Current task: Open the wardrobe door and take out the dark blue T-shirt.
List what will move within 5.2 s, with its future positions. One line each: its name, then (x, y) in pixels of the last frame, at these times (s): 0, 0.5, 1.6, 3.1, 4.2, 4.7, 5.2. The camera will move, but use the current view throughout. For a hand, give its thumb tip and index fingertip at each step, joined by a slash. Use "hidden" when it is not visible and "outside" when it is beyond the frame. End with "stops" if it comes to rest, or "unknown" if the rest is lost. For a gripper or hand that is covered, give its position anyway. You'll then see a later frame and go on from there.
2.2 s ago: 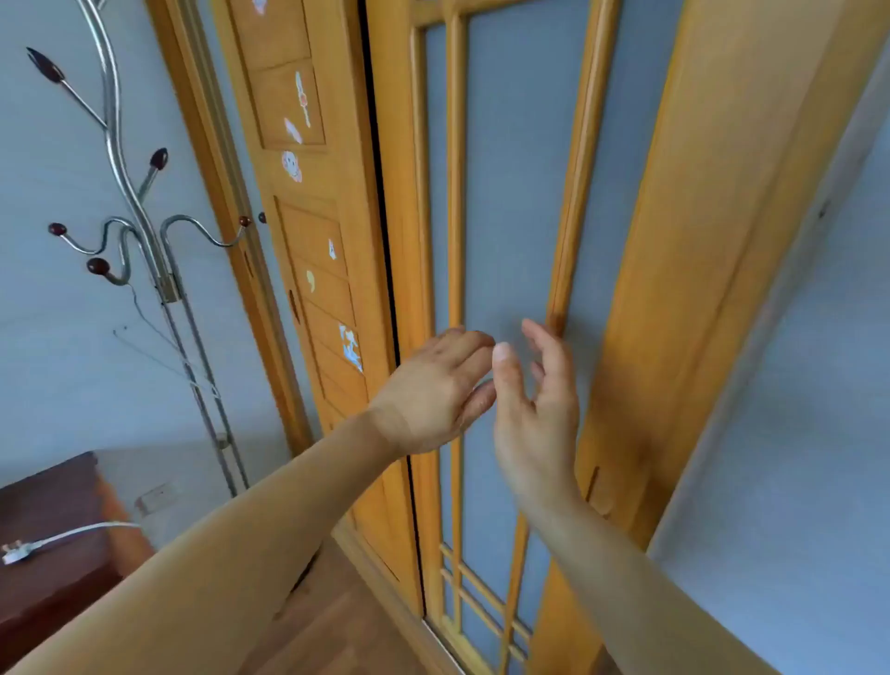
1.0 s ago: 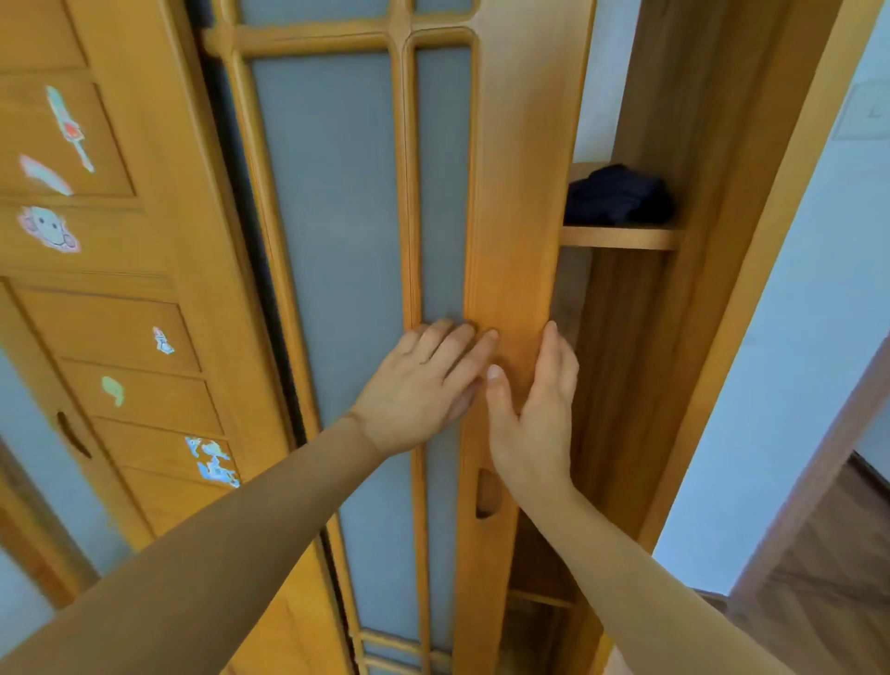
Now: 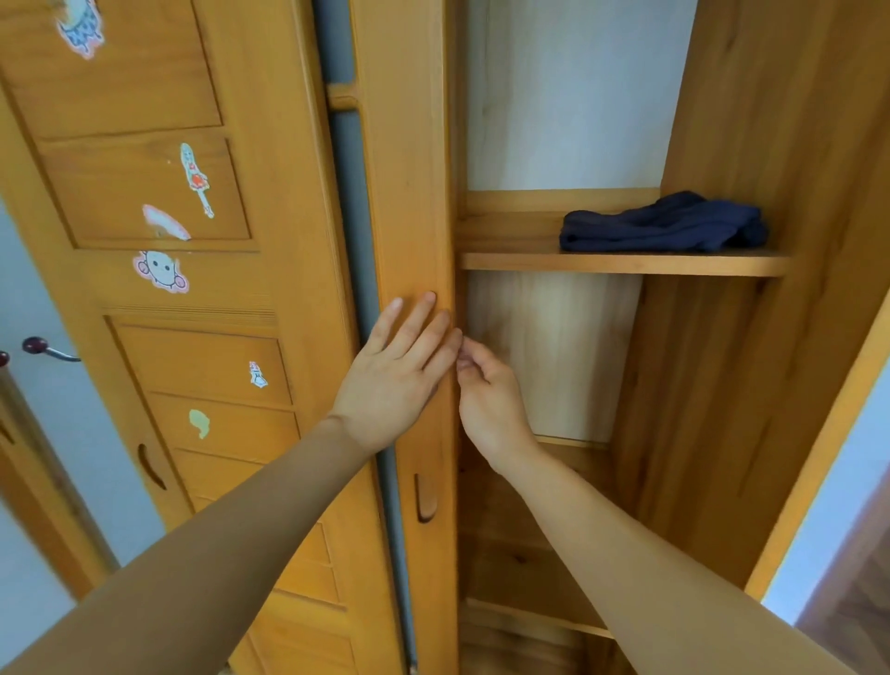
wooden sliding wardrobe door with frosted glass: (406, 285) (378, 271) (351, 142) (351, 142) (362, 143) (400, 176) (440, 186)
dark blue T-shirt: (667, 227) (667, 227) (637, 228) (545, 273) (562, 327) (590, 339) (681, 382)
left hand: (433, 360)/(449, 324) (392, 339)/(403, 325) (606, 241)/(607, 245) (436, 203)/(410, 133) (457, 222)/(394, 158) (527, 234)/(497, 170) (593, 249)/(608, 192)
right hand: (462, 358)/(454, 329) (407, 367)/(408, 328) (620, 246)/(640, 250) (520, 169)/(520, 143) (513, 207)/(519, 194) (560, 218)/(558, 205) (663, 244)/(653, 233)

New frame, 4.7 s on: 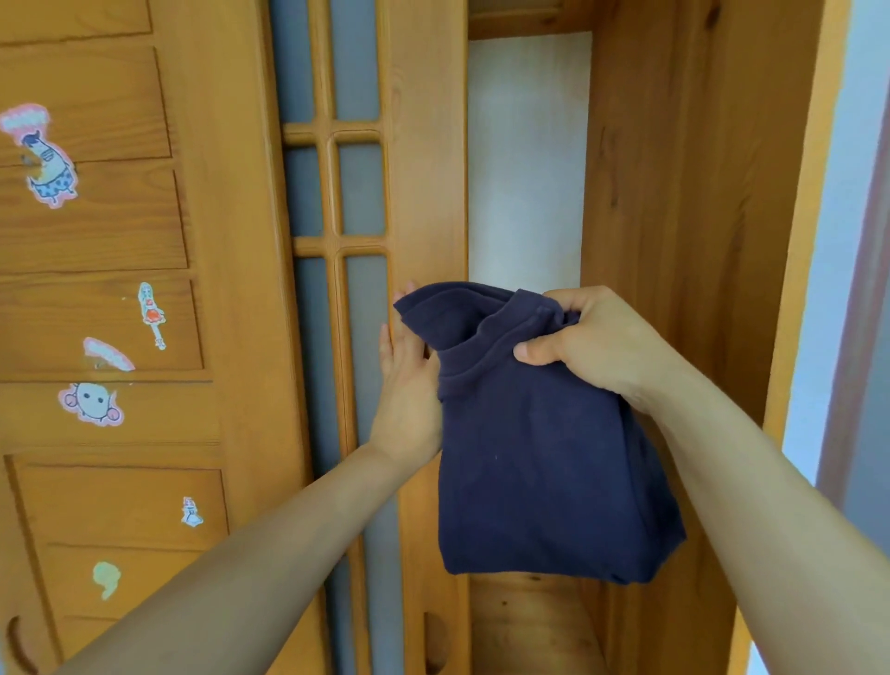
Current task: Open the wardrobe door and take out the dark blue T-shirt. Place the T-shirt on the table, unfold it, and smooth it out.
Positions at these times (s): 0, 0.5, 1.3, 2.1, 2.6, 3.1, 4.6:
wooden sliding wardrobe door with frosted glass: (373, 313) (409, 321) (458, 324) (462, 322) (490, 325) (506, 328) hidden
dark blue T-shirt: (545, 445) (635, 483) (787, 566) (744, 572) (767, 568) (764, 562) hidden
left hand: (487, 361)/(455, 305) (543, 371)/(550, 325) (590, 381)/(602, 341) (641, 425)/(602, 398) (675, 423)/(641, 404) (688, 421)/(662, 412) unknown
right hand: (515, 350)/(512, 339) (601, 374)/(592, 364) (770, 456)/(726, 420) (707, 452)/(705, 443) (736, 444)/(738, 444) (756, 443)/(753, 440) unknown

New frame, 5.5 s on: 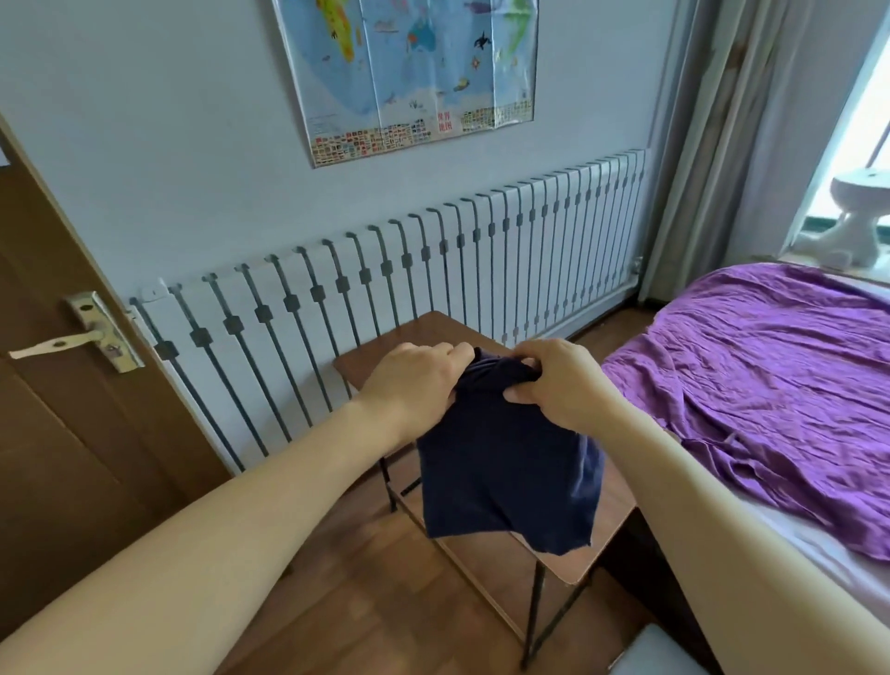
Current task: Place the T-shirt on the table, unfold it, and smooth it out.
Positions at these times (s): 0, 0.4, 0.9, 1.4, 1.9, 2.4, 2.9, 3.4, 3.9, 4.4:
dark blue T-shirt: (508, 459) (474, 389) (447, 374) (485, 377) (498, 356) (476, 335) (433, 331) (450, 378) (486, 401) (495, 431)
left hand: (453, 372)/(460, 361) (449, 342)/(458, 336) (454, 320)/(465, 326) (526, 309)/(520, 323) (504, 293)/(518, 303) (459, 243)/(468, 254) (423, 220)/(437, 220) (463, 277)/(470, 281) (502, 324)/(505, 328) (502, 382)/(519, 372)
right hand: (506, 388)/(503, 363) (503, 347)/(502, 342) (474, 333)/(466, 326) (512, 325)/(509, 317) (527, 318)/(523, 307) (525, 296)/(524, 298) (482, 323)/(504, 326) (546, 346)/(564, 340) (591, 362)/(594, 362) (550, 410)/(557, 413)

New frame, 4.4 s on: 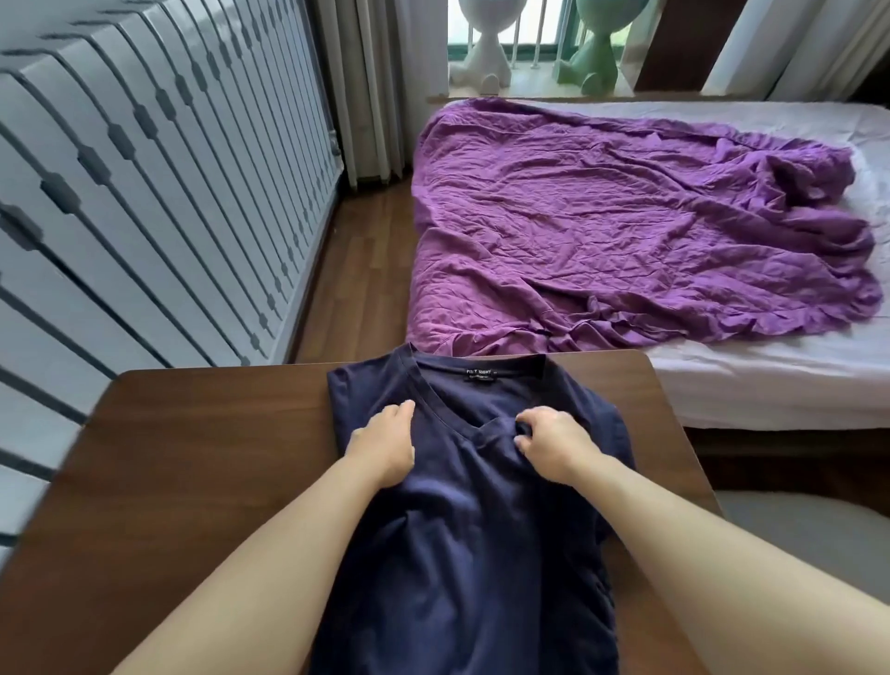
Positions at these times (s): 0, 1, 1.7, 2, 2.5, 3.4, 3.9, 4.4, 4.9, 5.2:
dark blue T-shirt: (470, 536) (518, 514) (515, 537) (511, 542) (517, 526) stops
left hand: (408, 441)/(411, 400) (472, 427)/(445, 375) (479, 546)/(474, 479) (475, 594)/(467, 503) (475, 520)/(445, 444) (467, 610)/(459, 523) outside/(437, 561) outside/(442, 575) (462, 517)/(446, 460) (443, 436)/(434, 410)
right hand: (517, 435)/(517, 426) (542, 410)/(555, 377) (546, 514)/(543, 496) (545, 541)/(562, 521) (550, 478)/(555, 432) (590, 624)/(583, 585) (585, 666)/(586, 561) (570, 663)/(573, 560) (571, 498)/(575, 463) (583, 403)/(581, 393)

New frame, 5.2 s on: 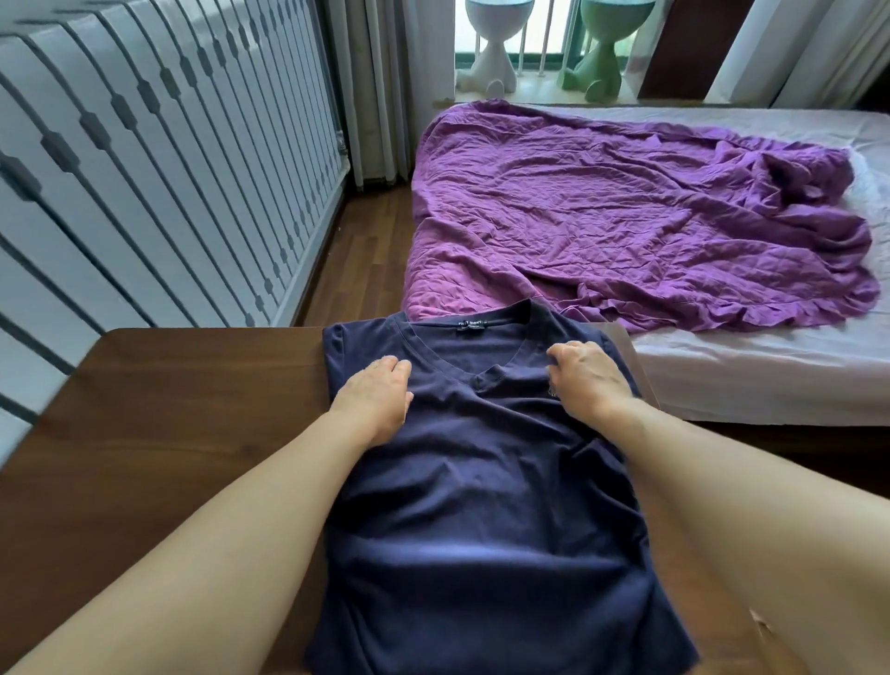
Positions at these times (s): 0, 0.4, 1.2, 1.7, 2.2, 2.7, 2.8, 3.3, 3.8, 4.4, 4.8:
dark blue T-shirt: (487, 480) (483, 458) (480, 452) (481, 484) (481, 484) (481, 484) (481, 484) (494, 471) (491, 462) (482, 472) (482, 472)
left hand: (412, 388)/(406, 366) (410, 337)/(408, 321) (430, 335)/(419, 309) (417, 416)/(401, 373) (415, 552)/(402, 485) (385, 447)/(356, 412) (374, 429)/(345, 404) (331, 386)/(334, 370) (362, 356)/(350, 334) (345, 401)/(353, 348) (519, 372)/(534, 339)
right hand: (551, 362)/(553, 355) (541, 323)/(542, 304) (507, 329)/(518, 310) (520, 398)/(537, 366) (546, 538)/(558, 476) (486, 465)/(496, 419) (451, 446)/(462, 404) (368, 387)/(369, 372) (376, 368)/(378, 332) (397, 389)/(401, 370) (582, 355)/(585, 346)

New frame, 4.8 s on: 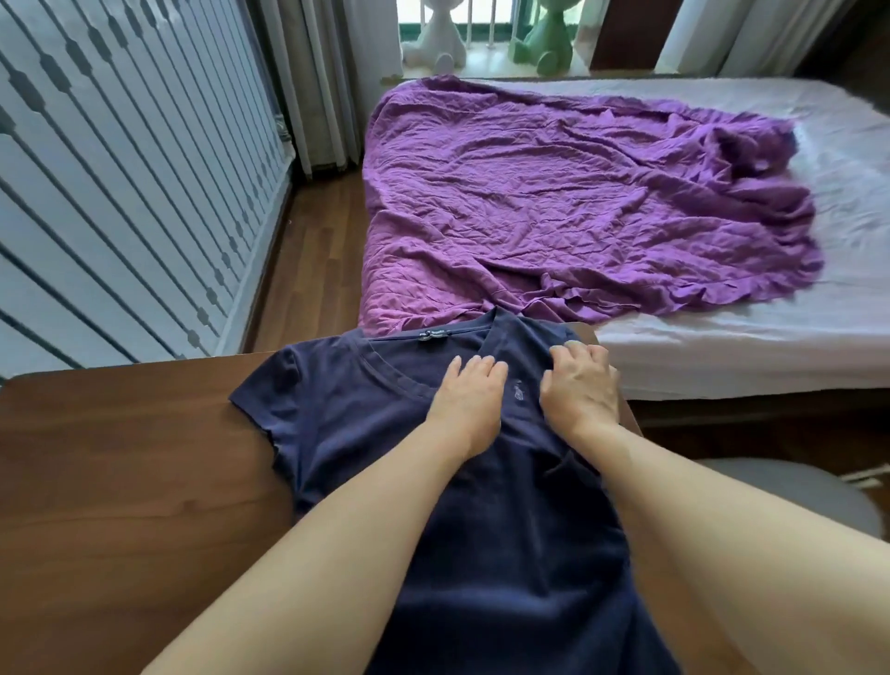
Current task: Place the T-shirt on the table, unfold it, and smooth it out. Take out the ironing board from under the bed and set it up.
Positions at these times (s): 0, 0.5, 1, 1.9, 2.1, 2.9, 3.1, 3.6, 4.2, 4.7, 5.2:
dark blue T-shirt: (459, 501) (455, 493) (457, 487) (471, 535) (471, 535) (471, 535) (471, 535) (471, 535) (471, 535) hidden hidden
left hand: (488, 391)/(502, 353) (548, 385)/(562, 354) (556, 389)/(555, 344) (473, 440)/(440, 385) (436, 534)/(394, 458) outside outside outside outside (780, 521)/(765, 492) (695, 553)/(692, 526)
right hand: (552, 367)/(555, 355) (567, 366)/(566, 371) (622, 361)/(621, 332) (508, 422)/(517, 378) (512, 498)/(516, 440) outside outside outside outside (804, 526)/(797, 510) (734, 551)/(735, 555)

